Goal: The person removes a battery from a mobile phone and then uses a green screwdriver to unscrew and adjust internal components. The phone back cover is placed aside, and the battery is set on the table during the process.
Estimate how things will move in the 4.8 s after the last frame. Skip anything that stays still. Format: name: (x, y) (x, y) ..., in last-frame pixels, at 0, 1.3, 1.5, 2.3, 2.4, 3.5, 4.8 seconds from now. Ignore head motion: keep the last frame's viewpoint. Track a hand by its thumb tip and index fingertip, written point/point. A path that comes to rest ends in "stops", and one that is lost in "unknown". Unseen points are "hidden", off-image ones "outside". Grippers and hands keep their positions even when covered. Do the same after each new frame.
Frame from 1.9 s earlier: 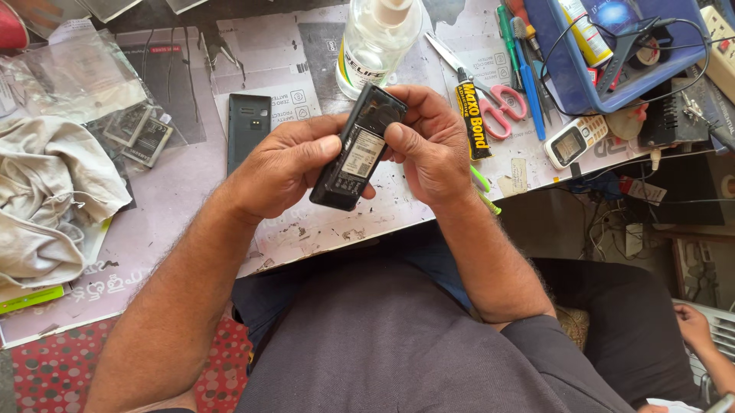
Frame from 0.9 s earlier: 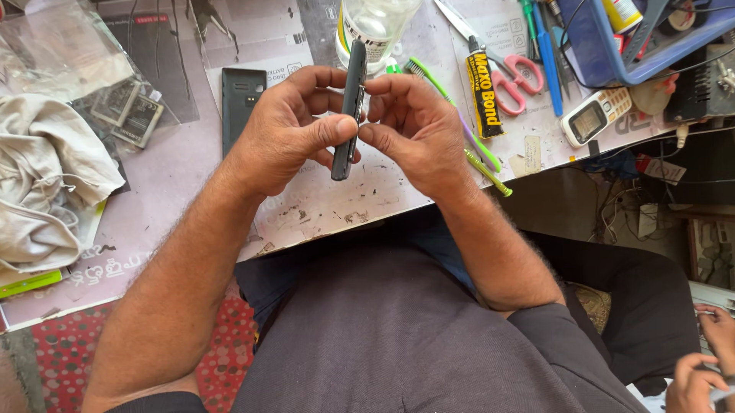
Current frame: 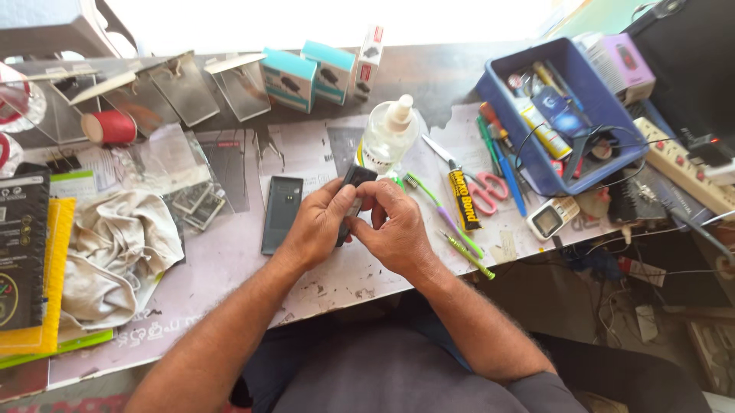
black mobile phone body: (350, 203) (314, 288) (295, 280) (237, 253) (226, 243) (195, 259) (182, 237)
worn black phone battery: (354, 210) (351, 324) (292, 326) (167, 318) (166, 314) (127, 312) (52, 296)
left hand: (357, 171)/(375, 172) (294, 248)/(349, 262) (255, 247)/(323, 268) (203, 222)/(278, 241) (224, 246)/(261, 220) (67, 214)/(266, 231) (50, 206)/(245, 220)
right hand: (334, 217)/(342, 189) (381, 277)/(377, 256) (353, 291)/(360, 268) (292, 300)/(290, 290) (285, 296)/(282, 276) (267, 269)/(283, 232) (206, 262)/(206, 224)

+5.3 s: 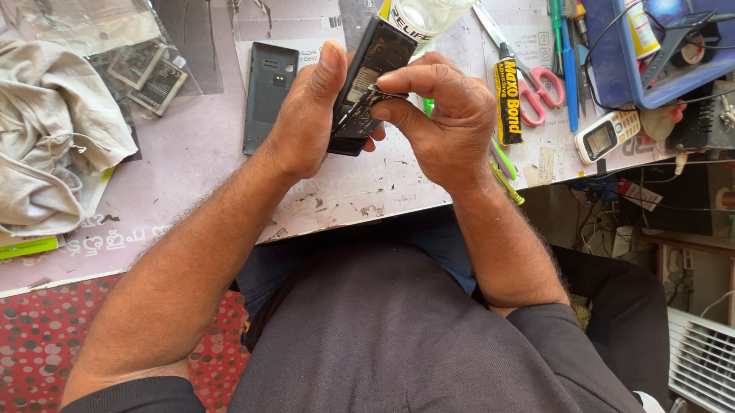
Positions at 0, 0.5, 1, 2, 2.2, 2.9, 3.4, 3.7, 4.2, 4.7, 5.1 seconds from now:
black mobile phone body: (370, 86) (364, 94) (376, 106) (344, 121) (335, 81) outside outside outside outside outside outside
worn black phone battery: (362, 111) (356, 121) (368, 134) (329, 149) (327, 122) outside stops
green precision screwdriver: (505, 182) (505, 182) (505, 182) (505, 182) (505, 182) (505, 182) (505, 182) (505, 182) (505, 182) (509, 104) (488, 123)
left hand: (327, 46)/(389, 81) (325, 63)/(384, 88) (350, 71)/(391, 103) (366, 149)/(372, 109) (344, 103)/(369, 90) outside outside outside outside/(61, 21) outside/(31, 23) outside
right hand: (372, 111)/(385, 85) (372, 109)/(383, 87) (374, 122)/(387, 100) (359, 151)/(373, 129) (360, 134)/(380, 111) (282, 86)/(279, 77) (243, 128)/(238, 125) (279, 133)/(261, 118) (516, 105)/(535, 89) (507, 116)/(508, 89) (509, 121)/(488, 95)

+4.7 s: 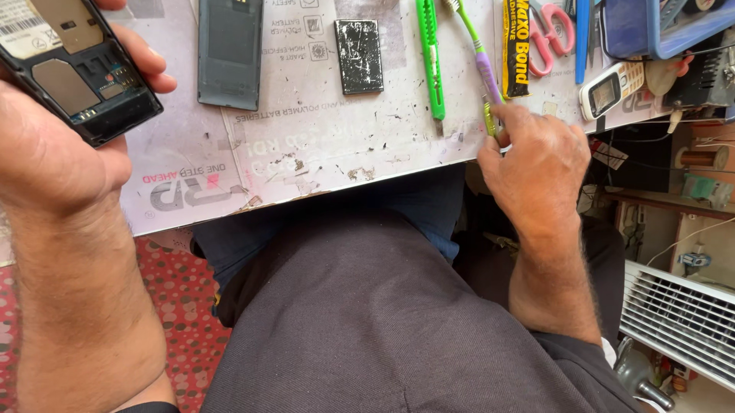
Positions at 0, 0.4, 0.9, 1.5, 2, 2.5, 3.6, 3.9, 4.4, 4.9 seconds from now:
black mobile phone body: (67, 52) (98, 62) (137, 58) (141, 64) (147, 66) (195, 42) (306, 48) stops
green precision screwdriver: (490, 120) (472, 140) (467, 136) (418, 124) (428, 118) (449, 91) (448, 45) (452, 45) (452, 67) (448, 66)
left hand: (19, 64)/(112, 53) (34, 53)/(107, 41) (122, 52)/(147, 15) (123, 58)/(155, 30) (123, 67)/(150, 52) (207, 30)/outside (359, 120)/(357, 89) (368, 111)/(361, 87) (366, 101)/(354, 101) (337, 101)/(306, 40)
right hand: (489, 136)/(493, 115) (492, 145)/(478, 124) (430, 146)/(443, 121) (397, 136)/(422, 96) (411, 128)/(438, 90) (430, 105)/(463, 61) (435, 56)/(467, 12) (438, 56)/(468, 10) (432, 76)/(468, 40) (418, 75)/(462, 42)

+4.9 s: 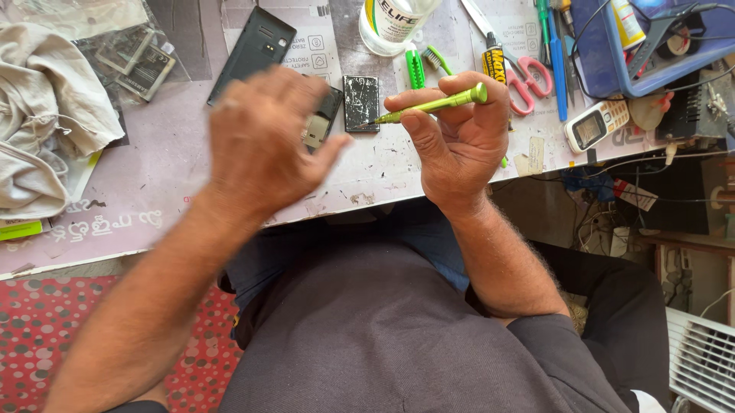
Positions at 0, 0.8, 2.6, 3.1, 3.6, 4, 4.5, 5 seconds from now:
black mobile phone body: (318, 123) (329, 101) (359, 108) (315, 133) (233, 247) (220, 218) (168, 224) (249, 255)
green precision screwdriver: (432, 106) (369, 1) (481, 37) (500, 108) (436, 176) (324, 121) (409, 77) (440, 89)
left hand: (346, 139)/(321, 92) (334, 110)/(299, 87) (356, 135)/(318, 102) (305, 128)/(310, 108) (250, 225)/(272, 210) (253, 198)/(284, 180) (178, 196)/(244, 152) (259, 245)/(277, 197)
right hand: (411, 114)/(445, 87) (356, 27)/outside (451, 56)/(551, 3) (485, 111)/(573, 61) (411, 196)/(582, 93) (314, 139)/(428, 10) (375, 98)/outside (454, 90)/(444, 80)

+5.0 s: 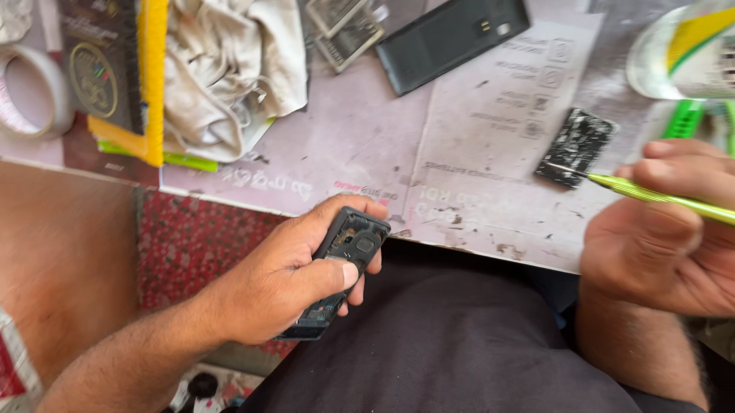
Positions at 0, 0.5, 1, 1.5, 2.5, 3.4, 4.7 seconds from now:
black mobile phone body: (335, 272) (394, 263) (426, 170) (425, 160) (474, 145) stops
green precision screwdriver: (655, 196) (685, 198) (568, 180) (514, 149) (585, 77) (547, 84) (533, 86)
left hand: (348, 275)/(382, 215) (402, 263)/(434, 215) (451, 156)/(430, 142) (448, 166)/(409, 132) (484, 141)/(446, 125) stops
right hand: (677, 215)/(668, 181) (687, 202)/outside (551, 177)/(671, 183) (498, 144)/(576, 138) (558, 88)/(665, 40) (518, 84)/(566, 31) (546, 70)/(561, 41)

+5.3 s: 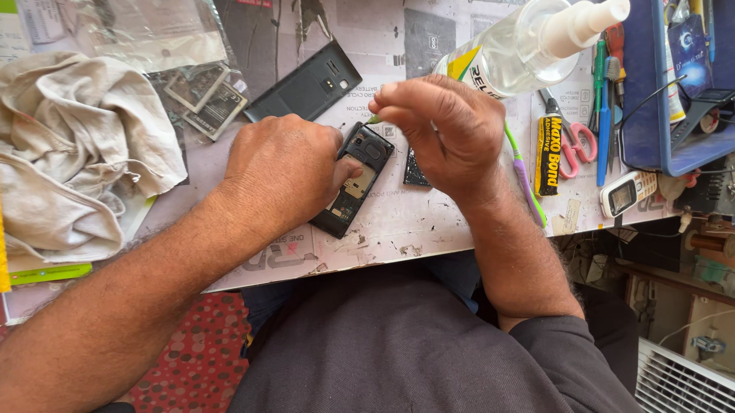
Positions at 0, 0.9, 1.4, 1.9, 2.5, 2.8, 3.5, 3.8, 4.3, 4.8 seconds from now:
green precision screwdriver: (379, 117) (403, 102) (394, 104) (394, 103) (391, 105) (394, 104) (396, 113) (398, 107) stops
right hand: (383, 108)/(387, 87) (378, 105)/(397, 68) (375, 98)/(387, 70) (381, 104)/(391, 71) (379, 110)/(389, 74) (382, 104)/(396, 70) (380, 114)/(391, 83) (376, 109)/(394, 75) (380, 109)/(398, 79) (377, 116)/(399, 90)

